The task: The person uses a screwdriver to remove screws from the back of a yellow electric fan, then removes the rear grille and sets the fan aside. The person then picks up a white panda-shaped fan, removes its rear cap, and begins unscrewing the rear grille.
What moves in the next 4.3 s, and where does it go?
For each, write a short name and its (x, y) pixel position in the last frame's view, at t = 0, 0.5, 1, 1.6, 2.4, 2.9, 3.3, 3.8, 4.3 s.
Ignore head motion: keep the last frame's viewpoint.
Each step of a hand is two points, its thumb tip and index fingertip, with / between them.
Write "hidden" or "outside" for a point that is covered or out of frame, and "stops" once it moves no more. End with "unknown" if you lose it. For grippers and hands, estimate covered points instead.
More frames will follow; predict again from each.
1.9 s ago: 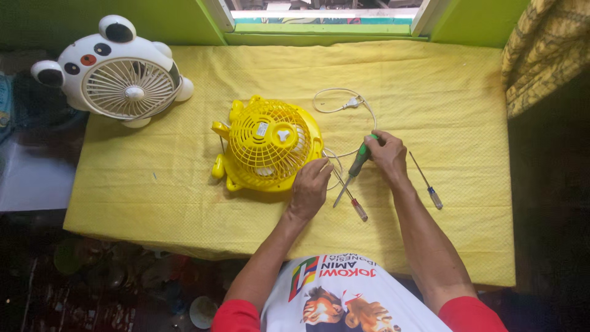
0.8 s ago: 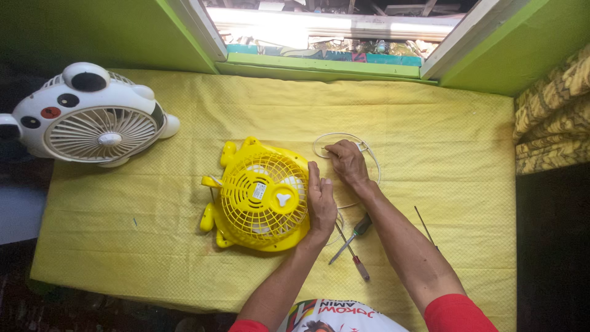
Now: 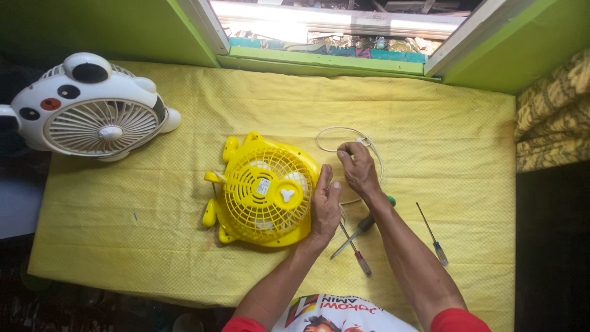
left hand: (337, 183)/(326, 165) (335, 221)/(324, 197) (326, 255)/(325, 233) (314, 260)/(319, 245) (314, 261)/(318, 248) stops
right hand: (341, 152)/(341, 152) (346, 207)/(346, 201) (342, 224)/(342, 218) (333, 227)/(335, 220) (328, 217)/(328, 210) (325, 217)/(329, 211) (328, 220)/(327, 215) (332, 213)/(333, 208) (329, 220)/(329, 213)

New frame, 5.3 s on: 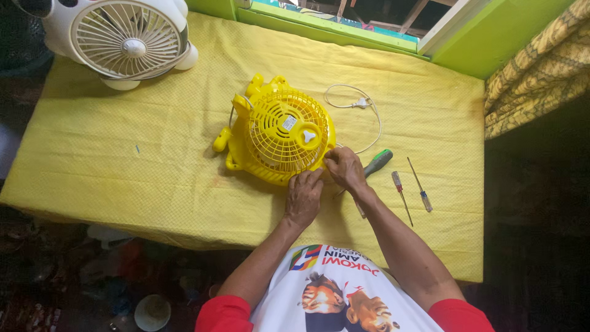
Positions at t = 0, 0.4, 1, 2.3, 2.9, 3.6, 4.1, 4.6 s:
right hand: (327, 160)/(329, 156) (328, 162)/(330, 155) (328, 159)/(330, 156) (354, 154)/(354, 151) (342, 167)/(329, 161) (343, 163)/(327, 158) (340, 165)/(330, 160) (343, 162)/(332, 158)

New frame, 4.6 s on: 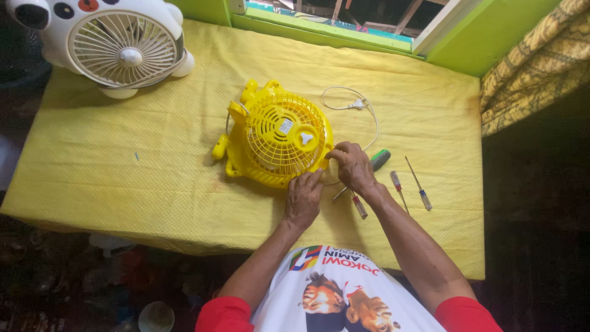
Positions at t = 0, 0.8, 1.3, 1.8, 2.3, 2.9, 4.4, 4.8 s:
green-handled screwdriver: (375, 162) (375, 162) (375, 162) (375, 162) (375, 162) (367, 173) (363, 146) (364, 146)
left hand: (317, 193)/(321, 186) (316, 193)/(321, 185) (316, 192)/(320, 186) (318, 192)/(320, 187) (316, 192)/(321, 184) (318, 193)/(323, 187) (311, 167)/(304, 139) (312, 168)/(305, 140)
right hand: (340, 161)/(329, 156) (341, 162)/(326, 158) (343, 159)/(327, 158) (341, 157)/(330, 152) (341, 161)/(328, 154) (376, 166)/(386, 163) (350, 153)/(360, 137) (355, 153)/(363, 137)

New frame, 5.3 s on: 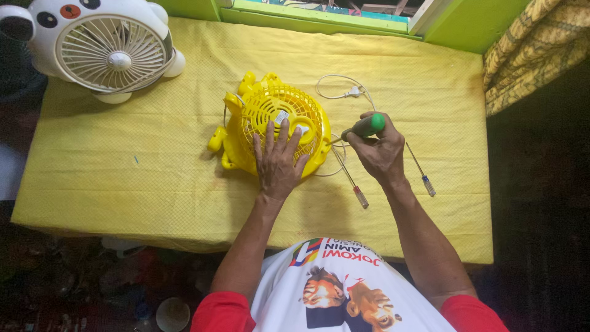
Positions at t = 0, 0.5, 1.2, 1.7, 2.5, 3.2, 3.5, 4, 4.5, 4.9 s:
green-handled screwdriver: (359, 130) (353, 131) (348, 131) (344, 134) (346, 131) (346, 130) (343, 133) stops
right hand: (349, 133)/(360, 120) (343, 136)/(352, 122) (337, 137)/(346, 122) (333, 141)/(341, 125) (334, 138)/(343, 123) (334, 136)/(343, 121) (333, 139)/(342, 123) (334, 138)/(343, 122) (333, 139)/(341, 123) (332, 143)/(340, 126)

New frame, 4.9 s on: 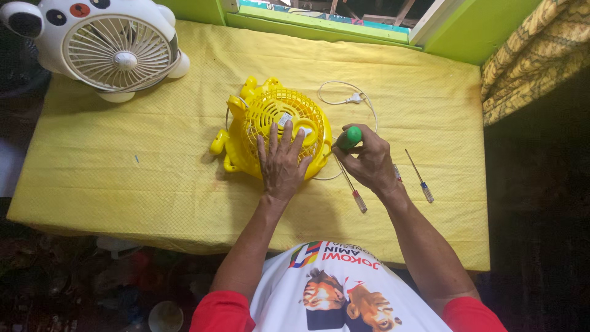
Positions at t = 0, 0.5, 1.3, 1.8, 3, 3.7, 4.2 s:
left hand: (310, 160)/(302, 132) (310, 161)/(301, 132) (310, 161)/(302, 132) (310, 160)/(302, 132) (324, 149)/(336, 136) (335, 148)/(331, 143) (333, 147)/(330, 144)
right hand: (335, 147)/(343, 131) (337, 142)/(346, 127) (337, 142)/(345, 128) (339, 142)/(349, 126) (340, 144)/(355, 106) (344, 145)/(348, 110) (342, 145)/(351, 111)

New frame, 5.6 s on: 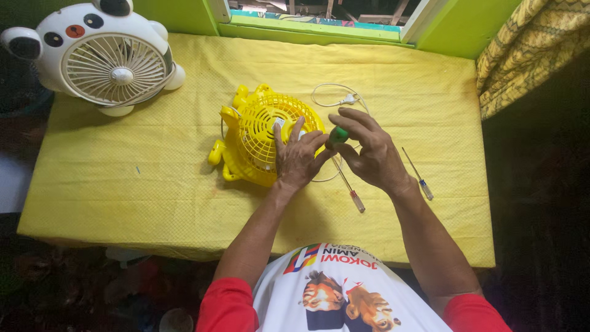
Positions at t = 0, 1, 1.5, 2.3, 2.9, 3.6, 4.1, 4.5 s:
right hand: (339, 150)/(337, 122) (329, 141)/(347, 127) (329, 140)/(345, 125) (336, 143)/(339, 114) (336, 147)/(338, 115) (339, 141)/(335, 117) (334, 146)/(338, 115) (328, 139)/(346, 122)

